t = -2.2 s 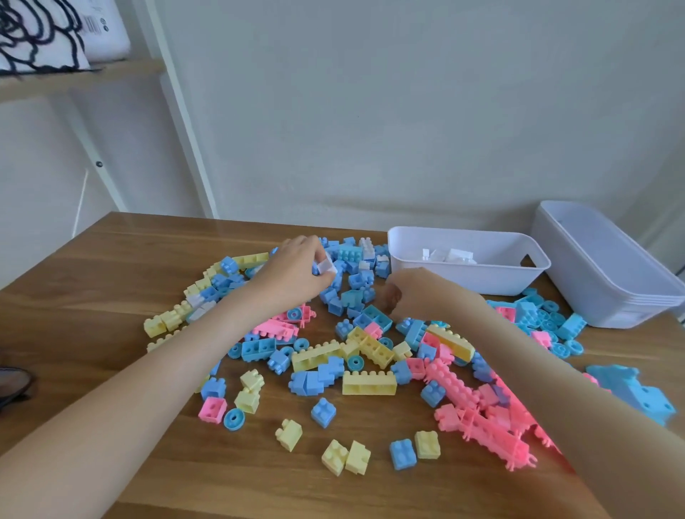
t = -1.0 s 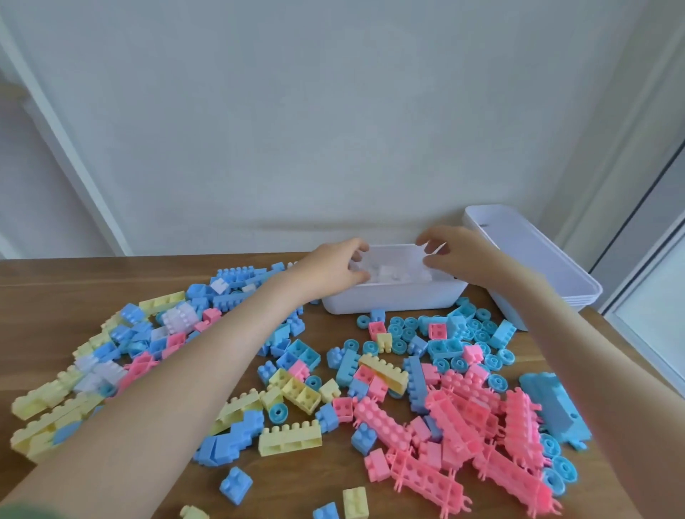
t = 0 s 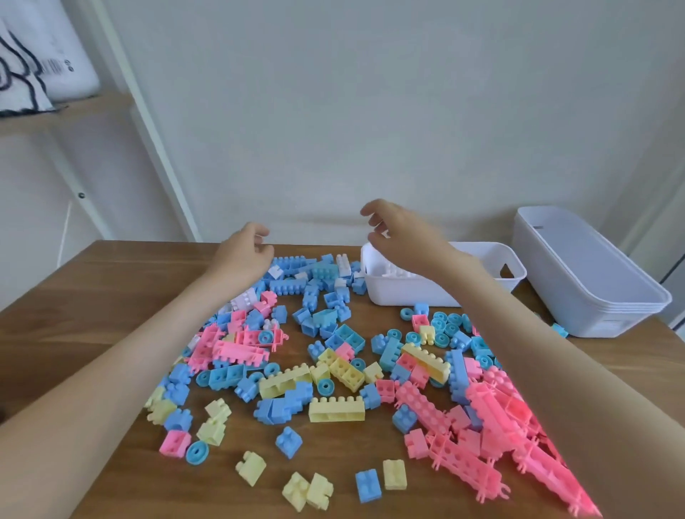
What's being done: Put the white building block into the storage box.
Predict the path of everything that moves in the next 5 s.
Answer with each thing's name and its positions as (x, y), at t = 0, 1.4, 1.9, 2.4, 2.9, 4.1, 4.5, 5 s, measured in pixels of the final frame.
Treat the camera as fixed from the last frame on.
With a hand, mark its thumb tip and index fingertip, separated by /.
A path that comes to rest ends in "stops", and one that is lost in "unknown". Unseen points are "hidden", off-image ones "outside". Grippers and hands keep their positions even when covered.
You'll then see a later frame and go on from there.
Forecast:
long white block: (342, 264) (342, 264) (314, 300) (318, 301) (352, 268) (398, 280) stops
small white block: hidden hidden hidden (355, 307) (396, 251) hidden hidden hidden
left hand: (270, 244)/(268, 230) (310, 302)/(307, 281) (321, 305)/(317, 284) (315, 302)/(315, 291) (344, 271)/(342, 261) (261, 297)/(276, 300) (270, 303)/(281, 295) (282, 307)/(277, 299)
right hand: (373, 231)/(361, 212) (349, 275)/(353, 284) (364, 290)/(358, 292) (358, 294)/(356, 299) (396, 250)/(394, 243) (330, 307)/(317, 303) (340, 317)/(322, 308) (349, 312)/(328, 307)

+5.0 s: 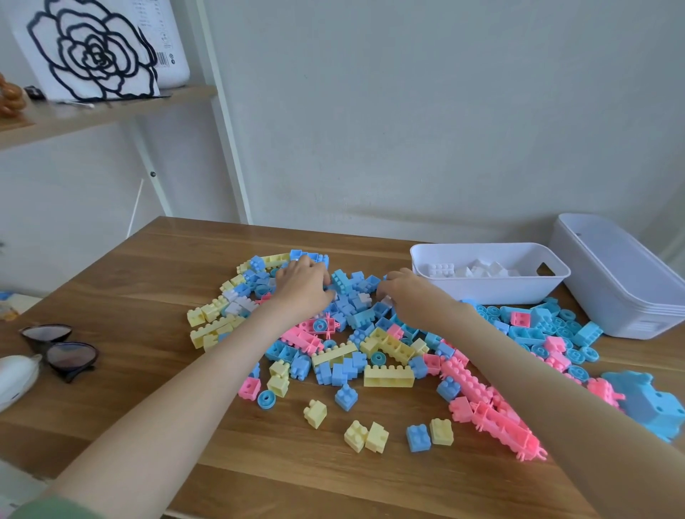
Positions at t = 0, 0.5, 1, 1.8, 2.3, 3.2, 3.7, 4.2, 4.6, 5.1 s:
small white block: hidden hidden (328, 291) (349, 288) (411, 250) hidden hidden hidden hidden hidden
small white block: hidden hidden (362, 292) (372, 282) (468, 247) hidden hidden hidden hidden hidden
left hand: (334, 285)/(329, 279) (338, 292)/(331, 295) (331, 288)/(323, 293) (354, 285)/(351, 272) (416, 248)/(416, 240) (423, 271)/(439, 258) (293, 286)/(307, 282) (194, 286)/(202, 268) (235, 294)/(234, 289) (234, 296)/(245, 287)
right hand: (395, 295)/(375, 290) (361, 289)/(364, 290) (362, 293)/(360, 287) (371, 285)/(375, 280) (468, 250)/(472, 247) (457, 275)/(454, 252) (340, 316)/(314, 305) (332, 307)/(305, 306) (315, 312)/(306, 306) (313, 319)/(299, 308)

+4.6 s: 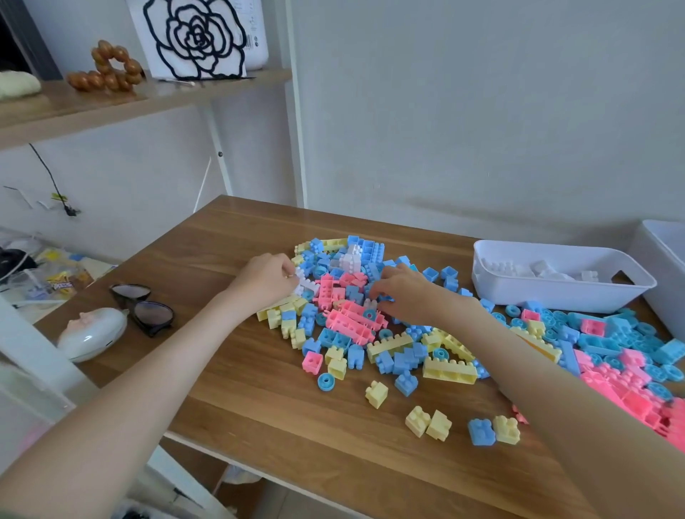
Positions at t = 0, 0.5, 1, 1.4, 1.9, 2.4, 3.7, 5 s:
small white block: (299, 276) (299, 275) (384, 257) (471, 238) hidden hidden hidden hidden
small white block: hidden (372, 307) (405, 271) (568, 240) hidden hidden hidden hidden
white block cluster: (350, 261) (350, 261) (350, 261) (350, 261) (350, 261) (350, 261) (327, 247) (476, 243)
left hand: (297, 273)/(295, 268) (295, 275)/(305, 267) (306, 254)/(313, 257) (470, 235)/(475, 218) (514, 249)/(525, 245) (336, 233)/(344, 237) (323, 238)/(322, 241) (473, 227)/(470, 231)
right hand: (374, 298)/(364, 291) (371, 304)/(358, 292) (406, 266)/(401, 260) (566, 243)/(568, 237) (577, 262)/(581, 244) (450, 226)/(426, 213) (357, 254)/(334, 247) (549, 234)/(561, 231)

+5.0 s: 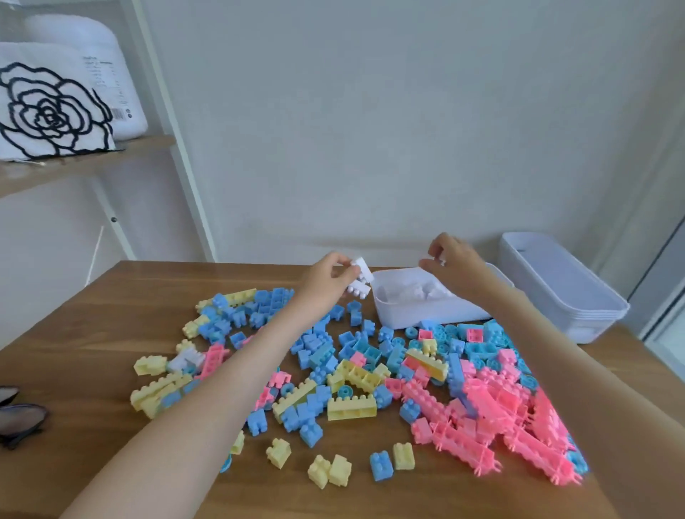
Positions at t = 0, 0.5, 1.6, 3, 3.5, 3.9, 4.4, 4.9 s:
white storage box: (433, 296) (433, 296) (433, 296) (433, 296) (433, 296) (419, 287) (417, 287) (411, 287)
white block cluster: (361, 277) (426, 280) hidden hidden hidden hidden hidden hidden
white building blocks: (186, 360) (186, 360) (193, 361) (332, 296) hidden hidden hidden hidden
left hand: (356, 263)/(355, 267) (430, 291)/(421, 272) (189, 362)/(212, 334) (329, 287)/(329, 276) (407, 280)/(415, 282) (401, 288)/(390, 291) (413, 284)/(412, 290) (403, 279)/(422, 280)
right hand: (423, 259)/(433, 254) (432, 286)/(425, 274) (330, 344)/(318, 333) (338, 304)/(334, 285) (451, 279)/(451, 270) (433, 288)/(425, 280) (516, 269)/(504, 269) (545, 285)/(549, 282)

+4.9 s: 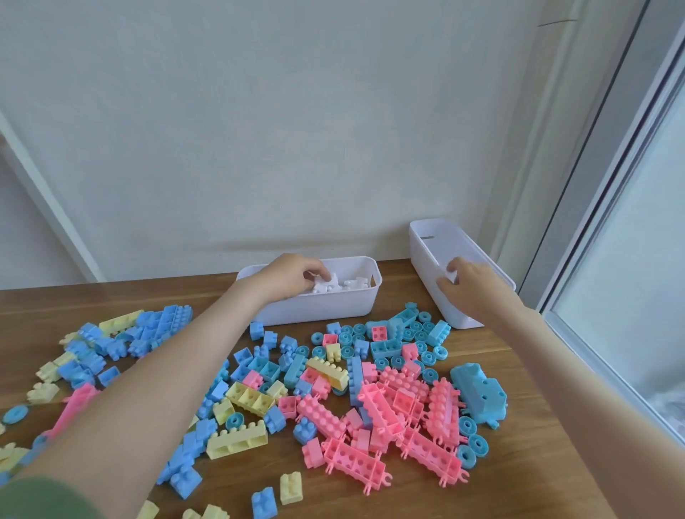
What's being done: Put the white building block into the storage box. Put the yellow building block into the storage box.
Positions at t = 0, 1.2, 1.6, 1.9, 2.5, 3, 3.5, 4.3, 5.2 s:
white storage box: (455, 254) (468, 250) (474, 243) (487, 205) (187, 222) (165, 274) (170, 295) (166, 301) (166, 301)
stack of white storage boxes: (452, 282) (446, 279) (446, 275) (455, 277) (467, 260) stops
long yellow block: (237, 440) (237, 440) (237, 440) (237, 440) (237, 440) (237, 440) (237, 440) (244, 442) (213, 384)
left hand: (307, 282)/(328, 280) (490, 301)/(455, 250) (492, 298)/(458, 248) (472, 304)/(444, 266) (196, 276)/(207, 270) (160, 314)/(168, 306) (159, 331)/(168, 324) (226, 440)/(234, 403) (200, 388)/(198, 385)
right hand: (443, 273)/(449, 269) (468, 267)/(483, 287) (485, 261)/(491, 275) (506, 222)/(505, 243) (240, 235)/(248, 247) (211, 260)/(202, 263) (221, 281)/(214, 293) (279, 499)/(262, 457) (228, 372)/(253, 383)

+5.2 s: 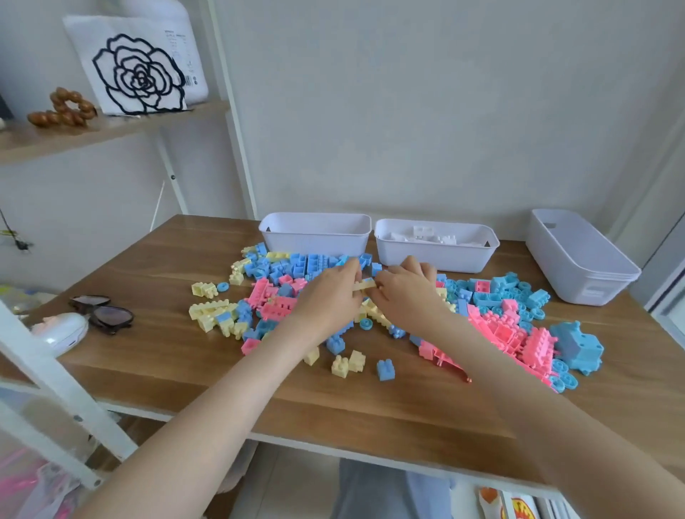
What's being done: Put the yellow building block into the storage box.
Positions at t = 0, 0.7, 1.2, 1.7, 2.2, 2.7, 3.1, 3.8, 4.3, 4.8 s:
long yellow block: (363, 286) (323, 234) hidden hidden hidden hidden hidden hidden hidden hidden
long narrow yellow block: (323, 320) (323, 320) (323, 320) (333, 317) (330, 290) (312, 214) hidden hidden hidden hidden
long yellow block: (378, 310) (378, 310) (378, 310) (367, 294) (366, 291) (339, 217) hidden hidden hidden hidden
left hand: (356, 285)/(357, 281) (309, 227)/(311, 229) (337, 279)/(327, 282) (330, 314)/(325, 310) (329, 279)/(328, 278) (306, 210)/(307, 203) (300, 223)/(304, 213) (366, 303)/(363, 279) (322, 346)/(311, 330) (331, 337)/(336, 336)
right hand: (372, 282)/(386, 294) (337, 224)/(346, 229) (360, 307)/(362, 286) (367, 302)/(361, 284) (363, 296)/(362, 290) (335, 219)/(346, 214) (340, 237)/(342, 246) (368, 309)/(368, 304) (341, 381)/(334, 358) (350, 360)/(339, 349)

